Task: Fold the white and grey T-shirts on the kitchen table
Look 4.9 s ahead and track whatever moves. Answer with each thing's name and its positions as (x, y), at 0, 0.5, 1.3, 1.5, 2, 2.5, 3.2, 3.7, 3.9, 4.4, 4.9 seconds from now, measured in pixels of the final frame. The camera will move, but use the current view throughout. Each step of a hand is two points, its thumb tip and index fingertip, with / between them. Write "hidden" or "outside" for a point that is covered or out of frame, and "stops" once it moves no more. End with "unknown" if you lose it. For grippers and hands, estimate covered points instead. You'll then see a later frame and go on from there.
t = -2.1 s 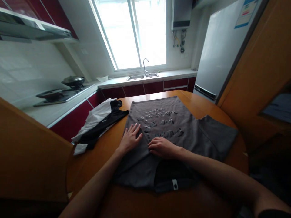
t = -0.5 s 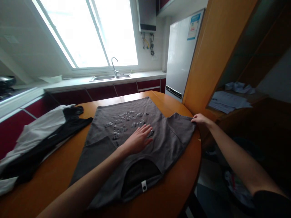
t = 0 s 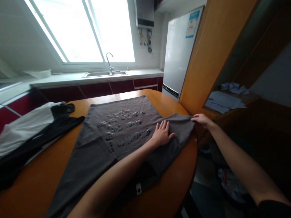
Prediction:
grey T-shirt: (125, 130) (126, 131) (127, 130) (126, 131) (126, 132) (123, 132) (125, 130) (125, 130) (125, 130) (126, 131) (126, 136)
left hand: (176, 135)/(170, 123) (182, 146)/(175, 130) (181, 141)/(171, 126) (184, 145)/(173, 127) (184, 148)/(178, 130) (156, 115)/(161, 119) (155, 130)/(158, 121) (155, 129)/(158, 122) (155, 129)/(158, 123) (153, 130)/(154, 125) (107, 123)/(111, 121)
right hand: (190, 120)/(192, 119) (189, 122)/(191, 121) (190, 122)/(191, 121) (191, 121)/(191, 120) (190, 118)/(190, 116) (162, 124)/(160, 124) (165, 121)/(162, 118) (165, 129)/(164, 122) (165, 135)/(163, 126) (160, 125)/(160, 118) (153, 128)/(152, 120)

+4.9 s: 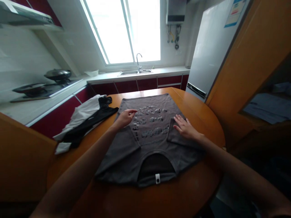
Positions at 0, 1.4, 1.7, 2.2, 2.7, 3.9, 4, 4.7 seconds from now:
left hand: (135, 114)/(138, 112) (116, 131)/(114, 127) (118, 131)/(115, 126) (122, 131)/(122, 126) (120, 132)/(121, 125) (107, 182)/(115, 168) (101, 188)/(109, 175) (95, 185)/(105, 182)
right hand: (174, 125)/(174, 117) (180, 117)/(187, 112) (171, 124)/(178, 118) (179, 121)/(185, 116) (181, 118)/(186, 112) (191, 152)/(186, 145) (198, 160)/(192, 152) (203, 159)/(198, 159)

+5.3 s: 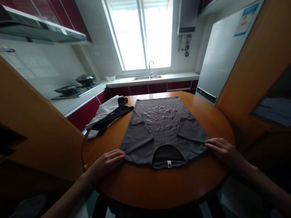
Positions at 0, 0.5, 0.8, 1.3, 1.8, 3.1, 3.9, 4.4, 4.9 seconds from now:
grey T-shirt: (162, 125) (162, 125) (162, 126) (165, 136) (162, 125) (162, 120) stops
left hand: (121, 160)/(128, 159) (121, 158)/(128, 159) (119, 161)/(126, 161) (112, 178)/(118, 179) (120, 135)/(120, 136) (132, 119)/(132, 120) (148, 124)/(149, 118) (154, 124)/(153, 118) (130, 121)/(128, 122)
right hand: (214, 148)/(205, 145) (214, 147)/(205, 145) (219, 151)/(208, 149) (240, 165)/(227, 162) (208, 121)/(206, 123) (189, 111)/(190, 114) (178, 117)/(177, 112) (172, 119)/(174, 113) (194, 116)/(195, 117)

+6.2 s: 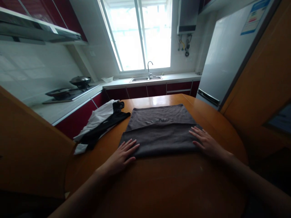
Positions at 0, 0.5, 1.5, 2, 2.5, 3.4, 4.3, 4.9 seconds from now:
grey T-shirt: (161, 130) (163, 132) (165, 152) (166, 164) (163, 138) (161, 136) (163, 139) (163, 139)
left hand: (135, 157)/(140, 145) (116, 164)/(121, 155) (101, 186)/(110, 184) (85, 175)/(92, 169) (122, 124)/(122, 124) (135, 124)/(136, 119) (162, 129)/(160, 123) (134, 125)/(133, 121)
right hand: (193, 142)/(189, 132) (208, 151)/(202, 142) (237, 165)/(230, 162) (252, 151)/(246, 145) (199, 116)/(197, 115) (185, 116)/(186, 113) (181, 121)/(183, 116) (185, 121)/(188, 116)

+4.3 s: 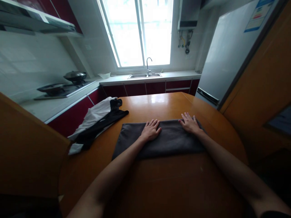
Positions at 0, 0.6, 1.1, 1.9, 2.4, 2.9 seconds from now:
left hand: (162, 128)/(160, 121) (133, 124)/(132, 120) (138, 136)/(137, 128) (150, 146)/(151, 135) (158, 162)/(162, 147) (163, 138)/(166, 134)
right hand: (181, 120)/(184, 115) (186, 120)/(189, 115) (181, 128)/(181, 121) (169, 143)/(167, 133) (164, 154)/(161, 141) (178, 133)/(179, 125)

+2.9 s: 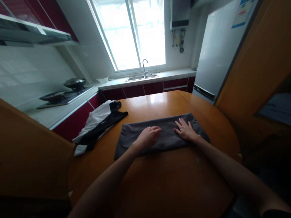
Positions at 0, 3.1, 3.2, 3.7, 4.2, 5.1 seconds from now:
grey T-shirt: (164, 133) hidden (156, 133) (137, 139) (141, 138) (140, 137)
left hand: (160, 134)/(163, 129) (157, 128)/(156, 123) (147, 119)/(149, 115) (124, 121)/(128, 122) (126, 134)/(127, 129) (124, 133)/(122, 126)

